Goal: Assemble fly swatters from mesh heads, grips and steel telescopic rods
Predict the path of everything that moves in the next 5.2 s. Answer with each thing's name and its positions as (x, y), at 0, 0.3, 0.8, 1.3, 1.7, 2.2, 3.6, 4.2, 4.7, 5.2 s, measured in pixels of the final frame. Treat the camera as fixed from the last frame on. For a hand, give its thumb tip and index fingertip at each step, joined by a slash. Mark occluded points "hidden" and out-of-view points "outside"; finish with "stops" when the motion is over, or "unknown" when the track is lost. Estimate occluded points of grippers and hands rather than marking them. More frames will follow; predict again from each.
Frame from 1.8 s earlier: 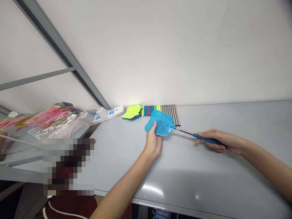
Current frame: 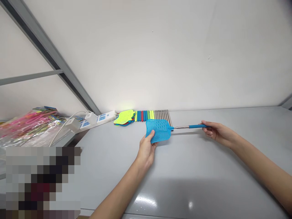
blue fly swatter: (172, 128) (177, 127) (183, 126) (188, 123) (201, 114) hidden (200, 116) stops
neon yellow mesh head: (125, 116) (125, 116) (125, 116) (125, 116) (125, 116) (125, 116) (128, 115) (128, 117) (128, 115) (128, 111)
left hand: (155, 131)/(156, 129) (159, 133)/(161, 130) (162, 135)/(162, 132) (162, 137)/(164, 133) (162, 136)/(164, 134) (147, 129)/(149, 127) (125, 123)/(129, 119) (128, 122)/(128, 118) (124, 120)/(125, 116) (130, 121)/(133, 112)
right hand: (203, 122)/(202, 125) (208, 119)/(206, 121) (214, 116)/(211, 120) (220, 115)/(217, 119) (234, 116)/(232, 117) unknown

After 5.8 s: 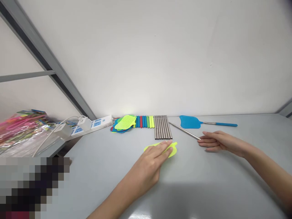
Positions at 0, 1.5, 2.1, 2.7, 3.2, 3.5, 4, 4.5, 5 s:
neon yellow mesh head: (162, 150) (168, 165) (170, 167) (169, 171) (168, 171) (168, 169) (168, 169) (167, 171) (166, 171)
steel telescopic rod: (185, 131) (200, 134) (212, 130) (208, 128) (203, 134) (202, 137) (203, 139) (201, 141) (200, 142)
left hand: (158, 160)/(178, 150) (171, 181)/(170, 145) (171, 161)/(165, 147) (171, 159)/(163, 157) (169, 157)/(163, 157) stops
right hand: (203, 133)/(201, 137) (202, 133)/(204, 143) (210, 130)/(204, 123) (208, 128)/(200, 123) (206, 128)/(196, 134) (204, 130)/(195, 137) (205, 134)/(196, 141) (201, 136)/(193, 143) (197, 138)/(196, 150)

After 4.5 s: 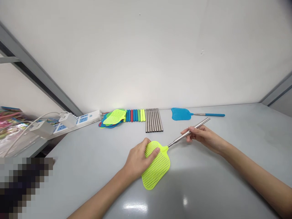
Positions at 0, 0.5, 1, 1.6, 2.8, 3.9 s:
neon yellow mesh head: (156, 164) (155, 164) (151, 162) (143, 161) (142, 162) (142, 164)
steel telescopic rod: (189, 132) (187, 134) (184, 135) (177, 139) (178, 142) (178, 145)
left hand: (158, 149)/(152, 151) (158, 149)/(151, 150) (154, 144)/(148, 148) (148, 140)/(143, 148) (149, 141)/(143, 149) (148, 143)/(144, 149)
right hand: (189, 128)/(182, 135) (185, 130)/(184, 141) (188, 125)/(181, 125) (192, 131)/(192, 135) (193, 136)/(201, 142) (191, 137)/(206, 143)

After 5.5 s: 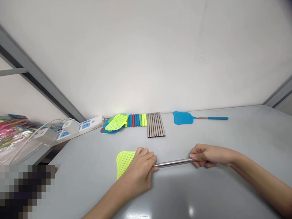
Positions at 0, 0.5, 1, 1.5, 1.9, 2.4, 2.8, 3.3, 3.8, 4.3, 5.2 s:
neon yellow mesh head: (131, 170) (130, 169) (128, 173) (125, 172) (128, 175) (129, 173) (128, 173) (128, 172) (127, 171) (114, 174) (133, 170)
steel telescopic rod: (175, 162) (176, 163) (174, 161) (170, 159) (168, 159) (168, 159) (168, 159) (168, 159) (167, 159) (158, 164) (176, 161)
neon yellow grip: (146, 120) (146, 120) (146, 120) (146, 120) (146, 120) (145, 119) (144, 117) (140, 105) (161, 188) (160, 187) (153, 188)
left hand: (153, 166)/(152, 173) (153, 166)/(154, 174) (164, 169)/(161, 171) (163, 163)/(164, 166) (151, 135)/(154, 131) (145, 125)/(147, 123) (145, 119)/(147, 118) (133, 100)/(136, 101) (171, 159)/(175, 176) (164, 158)/(175, 171) (155, 157)/(172, 166)
right hand: (190, 158)/(201, 168) (190, 160)/(202, 167) (185, 152)/(193, 166) (184, 152)/(191, 165) (184, 151)/(191, 164) (183, 151)/(190, 164) (183, 151)/(191, 164) (183, 151)/(189, 164) (183, 151)/(187, 164) (182, 159)/(167, 154) (186, 126)/(178, 126)

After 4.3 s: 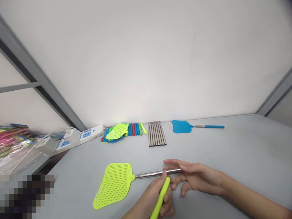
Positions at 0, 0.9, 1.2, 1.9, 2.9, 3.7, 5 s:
neon yellow mesh head: (115, 184) (133, 181) (133, 181) (133, 180) (131, 181) (134, 181) (131, 180)
steel telescopic rod: (158, 173) (176, 171) stops
neon yellow grip: (161, 198) (153, 200) (154, 201) (155, 200) (163, 187) (180, 168) (194, 141)
left hand: (164, 167)/(175, 181) (156, 167)/(173, 176) (155, 167)/(172, 178) (157, 168)/(172, 178) (152, 160)/(157, 165) (180, 186)/(177, 177) (161, 173)/(164, 175)
right hand: (181, 168)/(167, 163) (184, 135)/(178, 135) (166, 128)/(162, 127) (158, 129)/(155, 126) (169, 190)/(163, 203) (183, 160)/(175, 159) (196, 143)/(196, 150)

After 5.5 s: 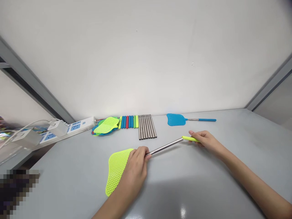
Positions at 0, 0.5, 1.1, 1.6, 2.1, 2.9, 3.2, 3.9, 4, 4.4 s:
neon yellow mesh head: (121, 170) (122, 170) (124, 175) (125, 176) (124, 177) (125, 178) (125, 178) (126, 178) (125, 179) (125, 181)
steel telescopic rod: (165, 147) (166, 148) (167, 151) (175, 155) (173, 157) (174, 161) (174, 162) (174, 162) (174, 163) (175, 168)
neon yellow grip: (191, 139) (194, 141) (194, 140) (199, 145) (193, 148) (194, 154) (193, 155) (191, 156) (191, 157) (193, 162)
left hand: (149, 156)/(150, 160) (150, 157)/(151, 159) (153, 160)/(156, 162) (156, 164)/(162, 164) (155, 166)/(167, 158) (157, 169)/(170, 162) (159, 169)/(170, 163) (160, 169)/(169, 163) (161, 170)/(168, 163) (163, 172)/(169, 171)
right hand: (190, 132)/(190, 144) (191, 132)/(194, 147) (194, 129)/(190, 139) (194, 129)/(192, 139) (188, 134)/(188, 144) (189, 131)/(183, 135) (188, 132)/(182, 136) (190, 131)/(184, 135) (190, 130)/(184, 134) (191, 131)/(187, 135)

